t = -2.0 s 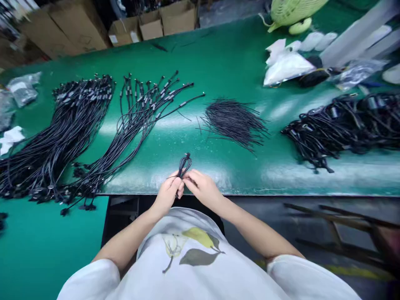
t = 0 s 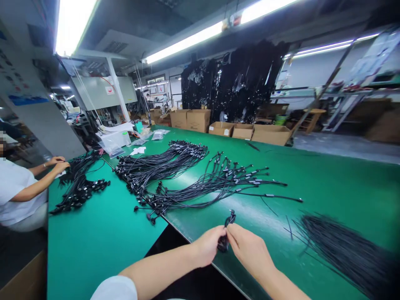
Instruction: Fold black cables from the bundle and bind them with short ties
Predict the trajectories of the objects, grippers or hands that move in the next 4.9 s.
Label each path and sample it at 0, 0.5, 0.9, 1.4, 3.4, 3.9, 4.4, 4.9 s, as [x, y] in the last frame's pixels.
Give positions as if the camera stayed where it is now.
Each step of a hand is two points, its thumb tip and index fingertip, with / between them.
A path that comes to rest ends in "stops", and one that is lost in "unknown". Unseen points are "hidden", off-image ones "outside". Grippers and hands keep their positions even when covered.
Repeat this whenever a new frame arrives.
black cable: [226, 233] [223, 235] [244, 232] [251, 247] outside hidden hidden hidden
black cable: hidden hidden hidden hidden hidden hidden [194, 189] [213, 165]
left hand: [228, 232]/[235, 232] [231, 246]/[234, 261] [238, 247]/[235, 235] [256, 268]/[253, 247] [167, 198]/[168, 197] [151, 190]/[152, 190] [178, 194]/[182, 194] [151, 172]/[154, 177]
right hand: [230, 230]/[230, 239] [238, 244]/[234, 252] [244, 243]/[241, 251] [254, 255]/[248, 251] [379, 244]/[367, 241] [196, 203]/[197, 202] [207, 191]/[205, 192] [246, 165]/[252, 172]

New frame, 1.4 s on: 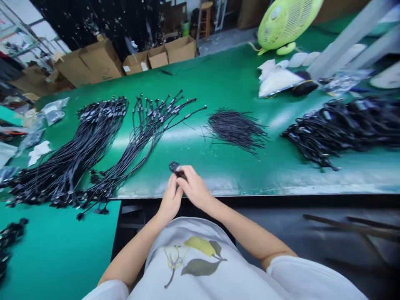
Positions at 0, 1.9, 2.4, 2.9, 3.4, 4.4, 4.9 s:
black cable: [177, 172] [253, 113] hidden hidden hidden hidden hidden
black cable: hidden hidden hidden [122, 158] [112, 125] [135, 179] [136, 175]
left hand: [183, 184]/[180, 170] [103, 187]/[106, 183] [74, 196]/[79, 194] [111, 174]/[117, 170] [43, 185]/[53, 187] [130, 189]/[139, 189] [125, 180]/[132, 189]
right hand: [179, 177]/[177, 176] [232, 116]/[229, 116] [135, 167]/[137, 164] [132, 152]/[134, 154] [146, 104]/[158, 107] [148, 198]/[158, 197] [142, 175]/[149, 180]

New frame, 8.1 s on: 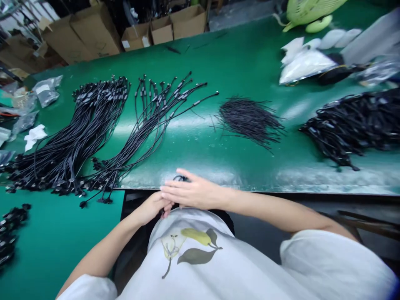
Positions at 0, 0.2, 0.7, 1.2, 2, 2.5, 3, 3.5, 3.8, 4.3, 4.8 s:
black cable: [177, 182] [180, 198] [189, 192] [200, 192] [180, 173] [191, 166] [187, 163] [182, 171] [181, 174] [172, 160] [167, 156]
short black tie: hidden hidden hidden hidden hidden [257, 129] [180, 165] hidden hidden hidden hidden
left hand: [174, 195]/[171, 204] [183, 202]/[181, 206] [193, 185]/[187, 198] [198, 194]/[198, 196] [182, 174]/[182, 183] [191, 171]/[194, 173] [187, 170]/[192, 167] [183, 172]/[180, 179] [183, 176]/[180, 181] [173, 166]/[176, 163] [158, 160]/[181, 170]
right hand: [179, 196]/[171, 193] [186, 199]/[184, 197] [195, 188]/[196, 189] [203, 194]/[207, 193] [247, 126]/[245, 126] [260, 127]/[256, 127] [193, 176]/[191, 178] [186, 181]/[176, 179] [187, 179]/[185, 176] [176, 160]/[176, 165] [173, 159]/[173, 163]

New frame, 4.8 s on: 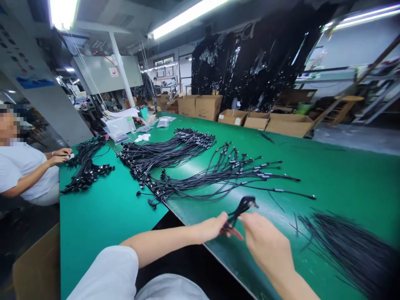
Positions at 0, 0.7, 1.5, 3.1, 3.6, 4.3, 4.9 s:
black cable: [236, 214] [237, 235] [253, 233] hidden hidden hidden hidden
black cable: hidden hidden hidden hidden [200, 172] [216, 166] [251, 162]
left hand: [226, 211]/[241, 240] [237, 228]/[237, 235] [259, 229]/[259, 226] [186, 192]/[189, 192] [167, 176]/[170, 175] [155, 170]/[155, 169] [193, 174]/[192, 178]
right hand: [246, 223]/[240, 226] [242, 238]/[240, 244] [248, 251]/[263, 231] unknown

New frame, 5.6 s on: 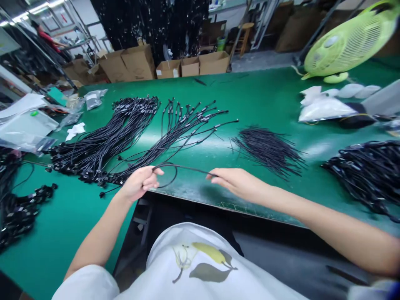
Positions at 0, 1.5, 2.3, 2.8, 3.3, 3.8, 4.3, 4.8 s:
black cable: [177, 167] [194, 176] [198, 200] [209, 200] [216, 190] [224, 192] [206, 194] [212, 196]
left hand: [154, 167]/[163, 173] [192, 177]/[193, 190] [211, 216]/[213, 211] [209, 205]/[212, 214] [217, 199]/[212, 204] [225, 195]/[224, 205] [214, 189]/[203, 197] [216, 197]/[213, 202]
right hand: [210, 178]/[208, 182] [206, 161]/[204, 174] [188, 183]/[190, 186] [204, 174]/[198, 185] [214, 171]/[210, 178] [228, 164]/[223, 173] [219, 192]/[211, 188] [214, 197]/[215, 198]

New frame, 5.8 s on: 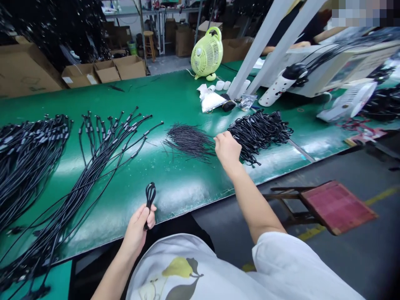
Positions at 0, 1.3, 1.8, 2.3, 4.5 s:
black cable: [149, 203] [133, 204] hidden hidden hidden
left hand: [150, 206]/[154, 210] [134, 212]/[138, 207] unknown

